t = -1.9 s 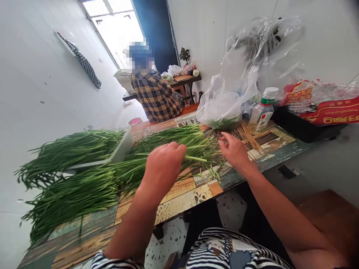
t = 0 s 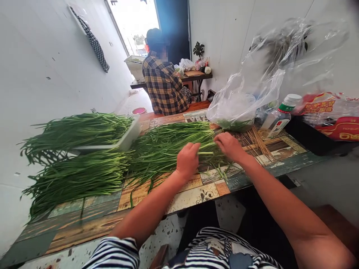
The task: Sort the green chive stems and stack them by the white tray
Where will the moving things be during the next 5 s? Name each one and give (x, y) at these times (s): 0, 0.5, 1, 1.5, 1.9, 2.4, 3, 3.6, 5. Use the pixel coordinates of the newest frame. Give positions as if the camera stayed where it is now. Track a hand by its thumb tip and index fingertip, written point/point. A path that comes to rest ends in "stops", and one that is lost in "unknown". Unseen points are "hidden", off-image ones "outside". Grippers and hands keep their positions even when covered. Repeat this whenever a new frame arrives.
left hand: (195, 150)/(200, 145) (203, 154)/(207, 150) (202, 152)/(206, 149) (201, 151)/(205, 148) (202, 151)/(206, 150) (204, 150)/(206, 152) (201, 151)/(206, 151) (201, 155)/(209, 148) (203, 151)/(206, 150)
right hand: (216, 142)/(214, 143) (220, 141)/(217, 141) (207, 148)/(205, 148) (217, 144)/(217, 143) (213, 145)/(210, 148) (227, 136)/(229, 143) (220, 137)/(217, 145) (221, 148)/(220, 149) (226, 142)/(231, 146)

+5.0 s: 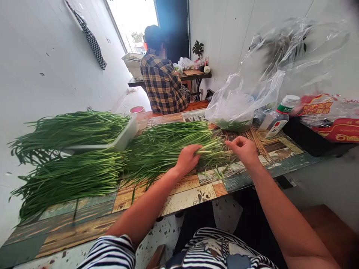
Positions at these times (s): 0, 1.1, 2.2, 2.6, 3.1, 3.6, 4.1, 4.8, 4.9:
left hand: (201, 151)/(204, 150) (203, 152)/(203, 150) (202, 151)/(201, 150) (202, 151)/(202, 151) (201, 150)/(203, 147) (203, 154)/(205, 150) (203, 153)/(204, 151) (204, 157)/(204, 159) (204, 156)/(202, 159)
right hand: (224, 143)/(229, 146) (221, 150)/(221, 153) (218, 147)/(211, 144) (220, 138)/(220, 144) (216, 156)/(216, 156) (212, 148)/(211, 148) (210, 148)/(211, 152) (211, 156)/(213, 158) (214, 152)/(215, 154)

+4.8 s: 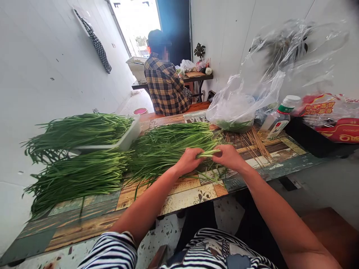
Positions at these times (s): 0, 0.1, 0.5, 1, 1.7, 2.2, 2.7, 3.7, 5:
left hand: (205, 157)/(205, 159) (205, 156)/(203, 159) (205, 154)/(201, 159) (203, 152)/(202, 153) (202, 153)/(202, 154) (202, 151)/(201, 152) (202, 152)/(201, 153) (201, 152)/(200, 151) (204, 154)/(203, 155)
right hand: (212, 156)/(214, 158) (215, 153)/(216, 154) (221, 147)/(212, 146) (210, 148)/(212, 156) (208, 150)/(207, 151) (226, 135)/(228, 140) (213, 145)/(214, 150) (214, 145)/(212, 144) (212, 162)/(211, 164)

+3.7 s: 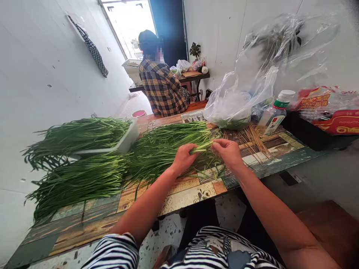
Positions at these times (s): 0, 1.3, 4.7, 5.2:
small bunch of green chive stems: (187, 152) (184, 154) (166, 135) (171, 141)
left hand: (200, 151)/(199, 151) (202, 153)/(201, 154) (186, 134)/(187, 134) (181, 133)/(183, 134)
right hand: (212, 143)/(210, 142) (211, 160)/(209, 163) (206, 140)/(204, 138) (208, 144)/(205, 144)

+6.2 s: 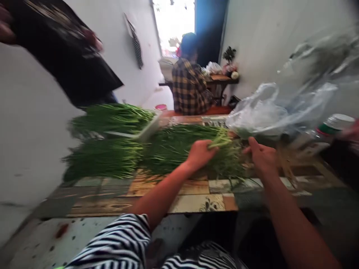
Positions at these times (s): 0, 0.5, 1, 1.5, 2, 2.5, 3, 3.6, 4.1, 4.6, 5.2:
small bunch of green chive stems: (205, 149) (207, 150) (208, 152) (203, 146) (202, 147) (204, 149) (209, 154) (209, 157) (209, 157) (208, 152) (208, 153)
left hand: (218, 147)/(215, 152) (220, 151)/(218, 154) (221, 151)/(218, 156) (216, 145)/(215, 147) (215, 144)/(212, 147) (214, 144)/(216, 143) (222, 154)/(219, 157) (223, 160)/(220, 165) (225, 161)/(220, 164) (220, 153)/(218, 155) (223, 157)/(220, 157)
right hand: (248, 138)/(236, 144) (226, 150)/(225, 147) (235, 142)/(231, 145) (243, 139)/(241, 146) (236, 148)/(236, 150) (234, 148)/(235, 148) (231, 155)/(229, 154) (241, 164)/(234, 155) (234, 159)/(235, 165) (234, 150)/(230, 146) (232, 158)/(232, 157)

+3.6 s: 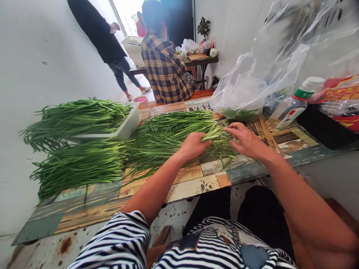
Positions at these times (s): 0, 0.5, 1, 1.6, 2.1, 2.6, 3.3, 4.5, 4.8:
small bunch of green chive stems: (196, 141) (196, 141) (194, 137) (194, 138) (178, 121) (196, 130) (189, 126) (195, 135) (194, 135)
left hand: (210, 142)/(208, 147) (212, 143)/(208, 146) (206, 135)/(205, 138) (210, 139)/(207, 139) (191, 114)/(193, 111) (214, 129)/(208, 136) (207, 122)/(202, 123) (211, 135)/(205, 141) (210, 136)/(205, 141)
right hand: (228, 142)/(220, 134) (220, 138)/(222, 144) (220, 131)/(216, 127) (218, 138)/(218, 137) (280, 106)/(270, 106) (224, 122)/(222, 126) (219, 132)/(218, 131) (217, 131)/(218, 133) (226, 128)/(224, 129)

